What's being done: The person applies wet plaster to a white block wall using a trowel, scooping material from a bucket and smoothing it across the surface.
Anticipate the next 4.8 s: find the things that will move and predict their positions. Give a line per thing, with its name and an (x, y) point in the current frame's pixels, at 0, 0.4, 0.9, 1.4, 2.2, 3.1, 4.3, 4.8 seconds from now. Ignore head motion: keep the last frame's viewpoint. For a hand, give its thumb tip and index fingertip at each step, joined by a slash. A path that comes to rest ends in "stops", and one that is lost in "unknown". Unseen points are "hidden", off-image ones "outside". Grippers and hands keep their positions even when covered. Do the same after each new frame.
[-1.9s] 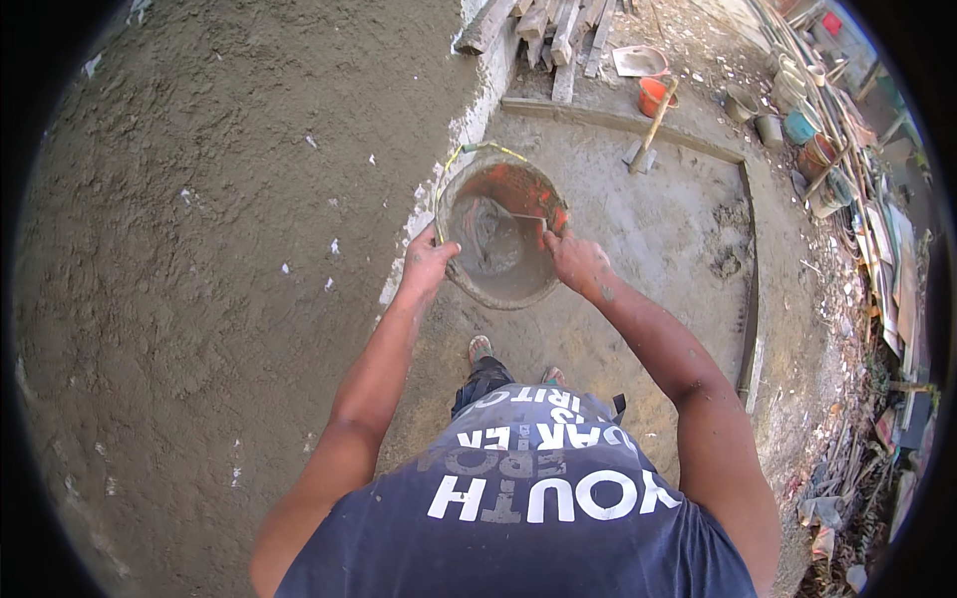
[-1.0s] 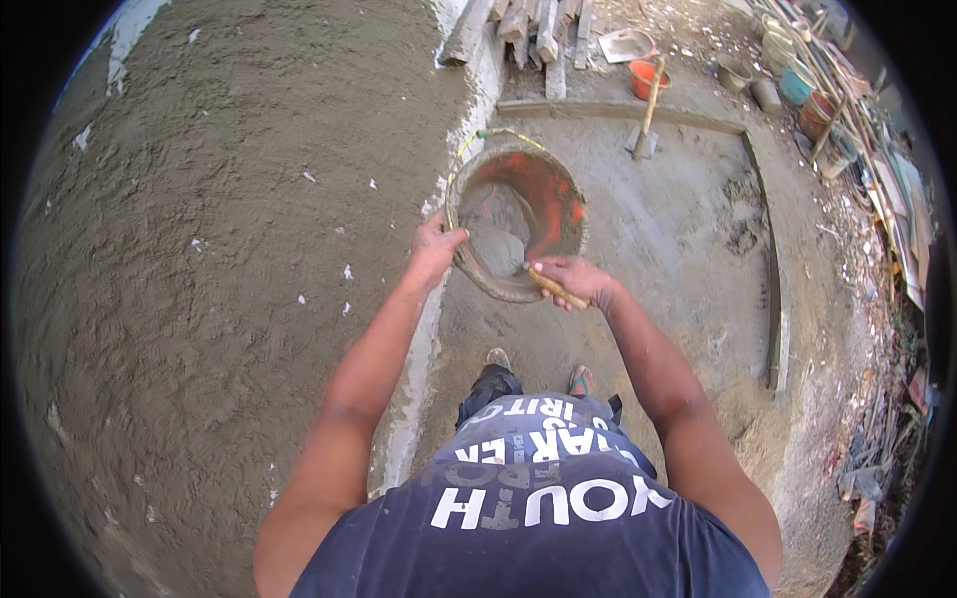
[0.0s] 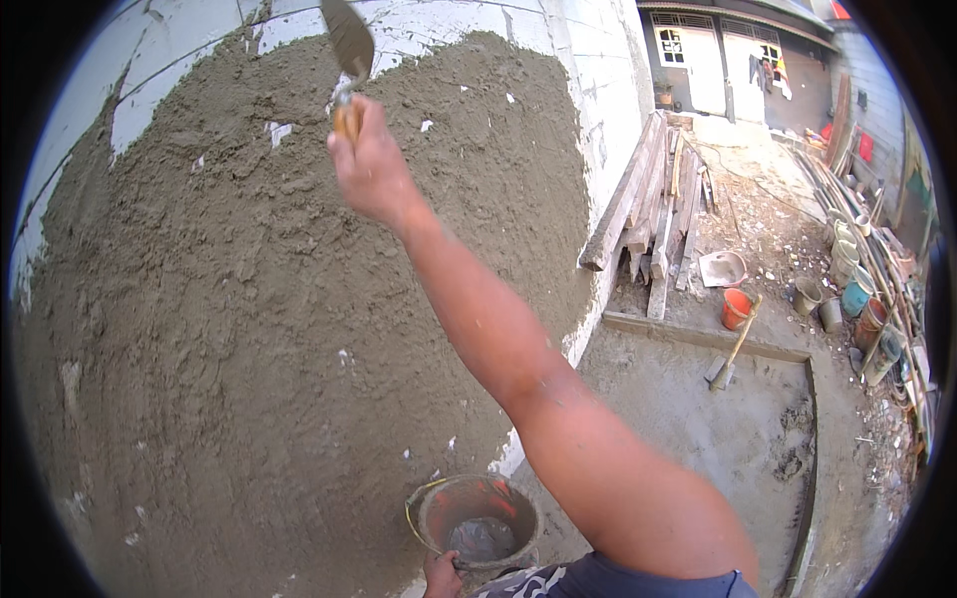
mortar-coated orange bucket with yellow handle: (478, 526) (543, 548) (551, 578) (543, 551) (575, 504) (634, 457) (482, 569) outside
wooden-handled trowel: (347, 75) (562, 540) (573, 580) (561, 493) (608, 442) (616, 475) (314, 417) hidden
left hand: (455, 554)/(446, 542) (510, 565)/(508, 555) (522, 596)/(504, 575) (496, 579)/(492, 556) (520, 531)/(515, 500) (584, 446)/(589, 413) (440, 573)/(438, 568) outside
right hand: (346, 137)/(363, 112) (576, 551)/(573, 541) (587, 593)/(579, 585) (607, 553)/(591, 536) (645, 499)/(630, 481) (650, 493)/(637, 491) (358, 492)/(350, 454) unknown

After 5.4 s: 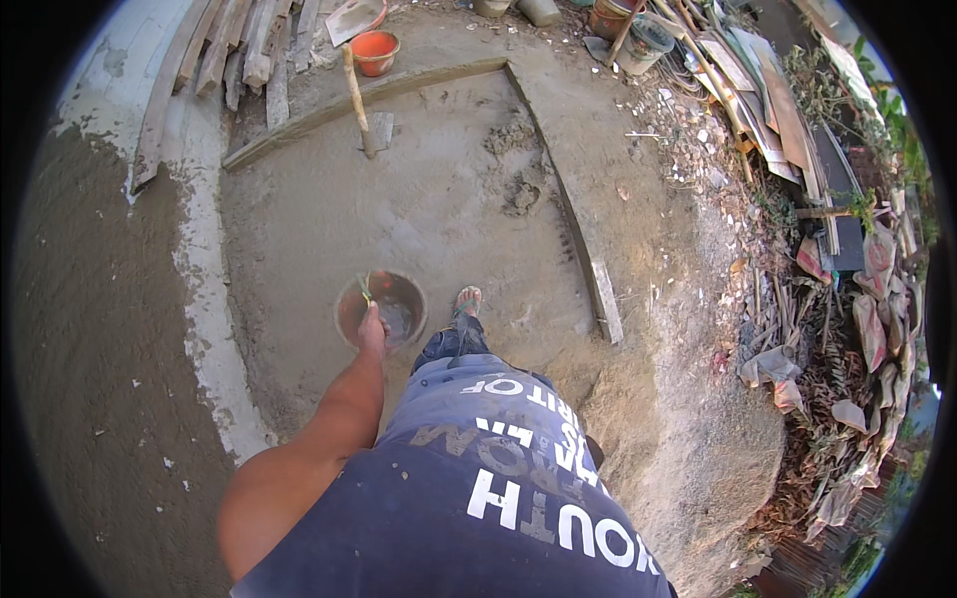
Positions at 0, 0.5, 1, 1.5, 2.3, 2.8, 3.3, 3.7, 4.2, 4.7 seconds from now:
mortar-coated orange bucket with yellow handle: (381, 311) (439, 130) (464, 173) (457, 140) (515, 56) (579, 55) (603, 82) (614, 83) (604, 93) (608, 91)
wooden-handled trowel: hidden (665, 340) (692, 184) (687, 125) (682, 88) (663, 72) (612, 95) stops
left hand: (368, 302)/(377, 317) (411, 118)/(418, 124) (440, 126)/(454, 137) (443, 116)/(451, 123) (506, 36)/(513, 39) (588, 38)/(591, 43) (605, 65)/(609, 70) (618, 69)/(622, 72) (607, 84)/(610, 84) (604, 75)/(600, 77)
right hand: (588, 478)/(589, 482) (670, 330)/(671, 333) (695, 177)/(700, 180) (682, 92)/(686, 97) (679, 49)/(681, 52) (672, 32)/(675, 39) (637, 37)/(637, 40) stops

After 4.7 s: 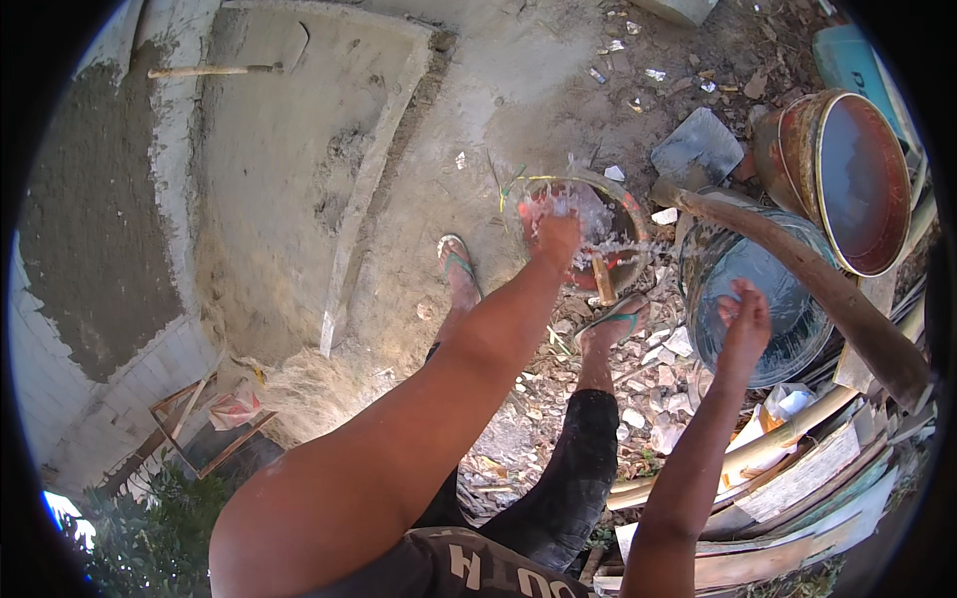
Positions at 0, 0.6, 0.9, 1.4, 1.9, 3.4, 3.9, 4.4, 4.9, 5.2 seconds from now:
mortar-coated orange bucket with yellow handle: (580, 233) (594, 233) (598, 229) (541, 206) (307, 86) (299, 63) stops
long wooden-handled hoe: (224, 70) (224, 70) (224, 70) (224, 70) (224, 70) (258, 87) (292, 146) (280, 124) (198, 66) (266, 43)
left hand: (572, 215)/(570, 208) (558, 226)/(543, 223) (593, 259)/(578, 252) (477, 196)/(479, 209) (253, 76)/(275, 84) (239, 70)/(248, 71) (255, 141)/(266, 141) (197, 127)/(211, 121) (147, 64)/(170, 63) (289, 26)/(302, 40)
right hand: (746, 289)/(735, 283) (739, 290)/(720, 287) (784, 291)/(774, 284) (494, 281)/(499, 262) (584, 58)/(622, 66) (245, 105)/(250, 99) (274, 171)/(277, 160) (296, 141)/(297, 135) (180, 108)/(189, 99) (247, 68)/(251, 60)

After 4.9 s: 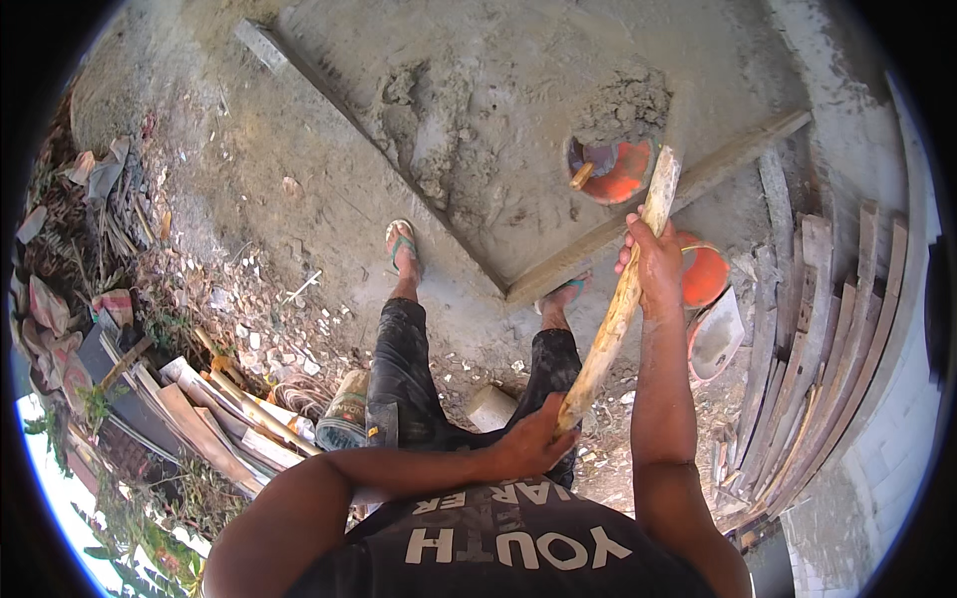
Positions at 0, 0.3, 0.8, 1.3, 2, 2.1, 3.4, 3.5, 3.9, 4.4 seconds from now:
long wooden-handled hoe: (634, 277) (624, 232) (471, 128) (415, 147) (518, 216) (572, 230) (474, 159) (489, 191) (516, 264) (519, 224)
left hand: (578, 428)/(565, 401) (532, 356)/(525, 334) (464, 263)/(461, 260) (415, 228)/(413, 235) (526, 279)/(524, 285) (583, 349)/(574, 342) (464, 255)/(458, 252) (475, 297)/(469, 293) (480, 382)/(474, 374) (464, 304)/(462, 300)
right hand: (630, 215)/(635, 211) (602, 227)/(612, 228) (421, 124)/(437, 122) (360, 135)/(376, 132) (473, 162)/(479, 169) (528, 166)/(535, 174) (448, 127)/(452, 141) (464, 165)/(472, 176) (494, 257)/(504, 261) (511, 201)/(512, 208)

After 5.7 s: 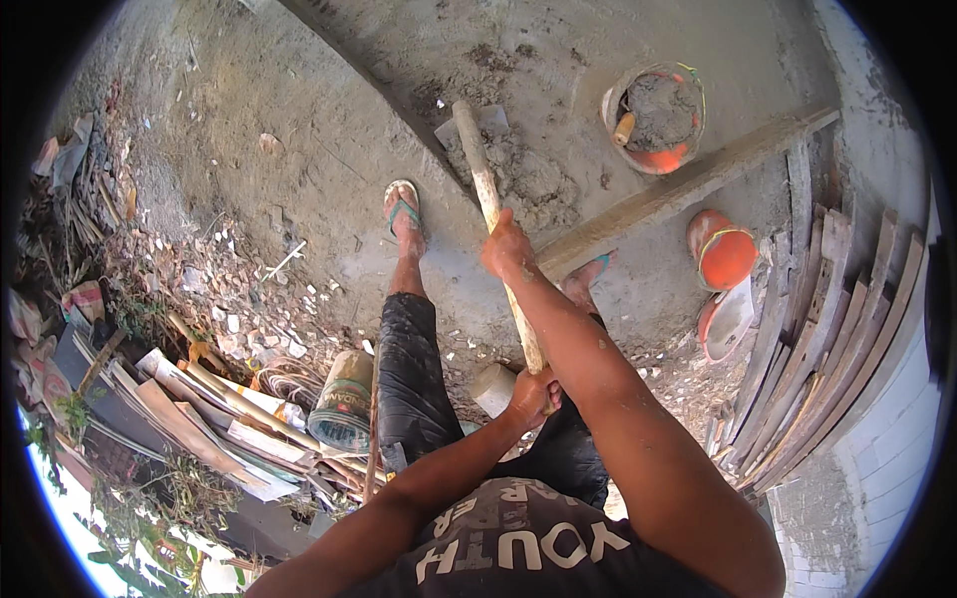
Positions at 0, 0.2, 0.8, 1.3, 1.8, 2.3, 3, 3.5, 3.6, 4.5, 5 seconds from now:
wooden-handled trowel: (627, 123) (627, 123) (627, 123) (634, 124) (668, 127) (667, 138) (647, 131) (697, 145) (698, 119) (650, 121) (673, 137)
long wooden-handled hoe: (496, 232) (520, 243) (469, 169) (468, 88) (477, 60) (483, 61) (450, 63) (464, 63) (481, 65) stops
left hand: (558, 366)/(555, 375) (565, 388)/(560, 397) (489, 351)/(470, 348) (477, 107)/(438, 80) (503, 31)/(461, 14) (521, 38)/(479, 16) (468, 20)/(422, 11) (502, 34)/(454, 14) (513, 35)/(467, 13) (523, 32)/(478, 11) (532, 34)/(491, 12)
right hand: (491, 238)/(501, 220) (511, 266)/(516, 247) (577, 173)/(587, 172) (622, 148)/(617, 149) (659, 143)/(671, 133) (666, 157)/(673, 153) (650, 159)/(655, 143) (696, 171)/(697, 162) (690, 138)/(689, 138) (656, 160)/(654, 141) (664, 155)/(669, 154)

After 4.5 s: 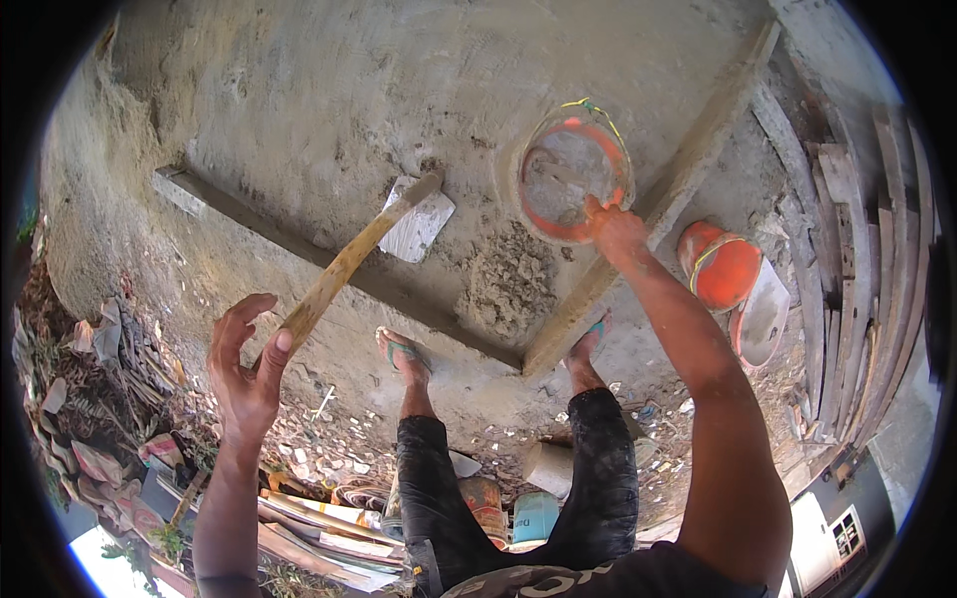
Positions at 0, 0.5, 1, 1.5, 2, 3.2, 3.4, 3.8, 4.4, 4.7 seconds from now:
wooden-handled trowel: (576, 188) (616, 186) (622, 181) (574, 234) (590, 234) (591, 194) (611, 217) (614, 212) (607, 217) (563, 227)
long wooden-handled hoe: (353, 254) (359, 250) (361, 250) (358, 255) (357, 249) (377, 238) (353, 250) stops
left hand: (292, 328)/(273, 299) (301, 321)/(282, 292) (293, 334)/(274, 305) (304, 336)/(282, 307) (289, 332)/(269, 302) (321, 327)/(298, 286) (449, 344)/(435, 312) (516, 160)/(480, 143) (444, 417)/(428, 398) (357, 492)/(345, 483)
right hand: (601, 227)/(594, 202) (614, 210)/(623, 201) (622, 209)/(629, 194) (562, 244)/(562, 237) (599, 249)/(587, 238) (600, 234)/(604, 221) (638, 243)/(645, 231) (589, 241)/(603, 230) (585, 233)/(588, 236) (584, 222)/(567, 233)

